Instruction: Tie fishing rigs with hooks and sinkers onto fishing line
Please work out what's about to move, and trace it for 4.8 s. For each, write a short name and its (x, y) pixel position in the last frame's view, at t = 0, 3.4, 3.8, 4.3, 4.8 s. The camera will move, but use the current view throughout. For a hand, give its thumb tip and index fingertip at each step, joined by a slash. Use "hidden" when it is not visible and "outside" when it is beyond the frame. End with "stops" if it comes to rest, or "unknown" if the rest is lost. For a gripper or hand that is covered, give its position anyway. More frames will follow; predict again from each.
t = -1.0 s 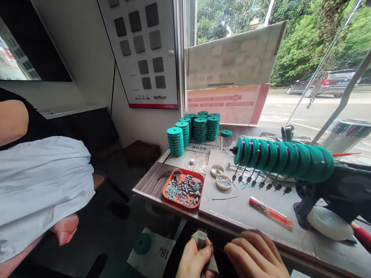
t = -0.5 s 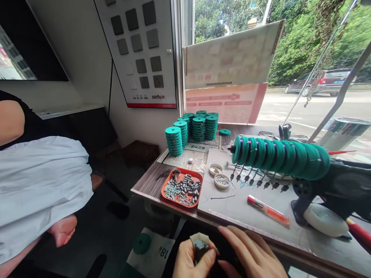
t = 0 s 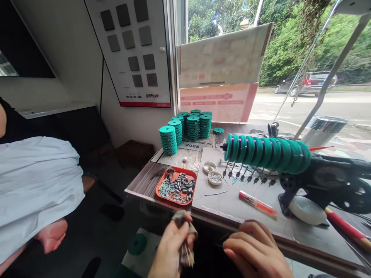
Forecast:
cloth-wrapped bundle of metal rig pins: (184, 234) (198, 227) (206, 235) (210, 234) (211, 238)
left hand: (188, 219)/(188, 220) (211, 224)/(205, 220) (224, 240)/(220, 242) (222, 240)/(215, 228) (222, 241)/(223, 251)

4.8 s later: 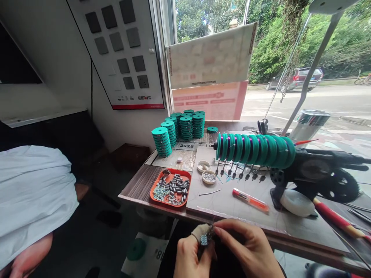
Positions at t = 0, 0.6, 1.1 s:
left hand: (215, 241)/(217, 251) (215, 236)/(213, 230) (214, 232)/(217, 242)
right hand: (213, 229)/(210, 232) (215, 232)/(214, 240) (214, 229)/(211, 233)

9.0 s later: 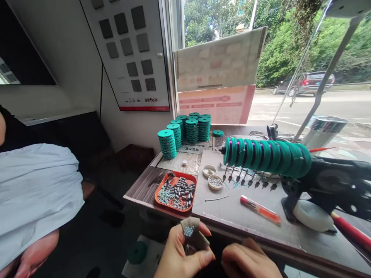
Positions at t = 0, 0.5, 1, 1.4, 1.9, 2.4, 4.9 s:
cloth-wrapped bundle of metal rig pins: (191, 234) (173, 174) (199, 237) (203, 246) (204, 248) (200, 250) (203, 257)
left hand: (213, 248)/(206, 231) (173, 171)/(171, 170) (213, 224)/(208, 230) (218, 235)/(210, 243) (217, 236)/(209, 243) (216, 244)/(212, 250) (220, 256)/(217, 263)

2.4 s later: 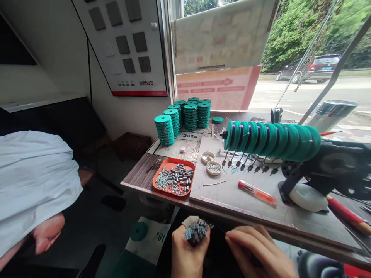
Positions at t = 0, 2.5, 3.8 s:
left hand: (211, 226)/(207, 231) (215, 237)/(212, 242) (205, 225)/(205, 231)
right hand: (230, 239)/(226, 240) (218, 236)/(217, 239) unknown

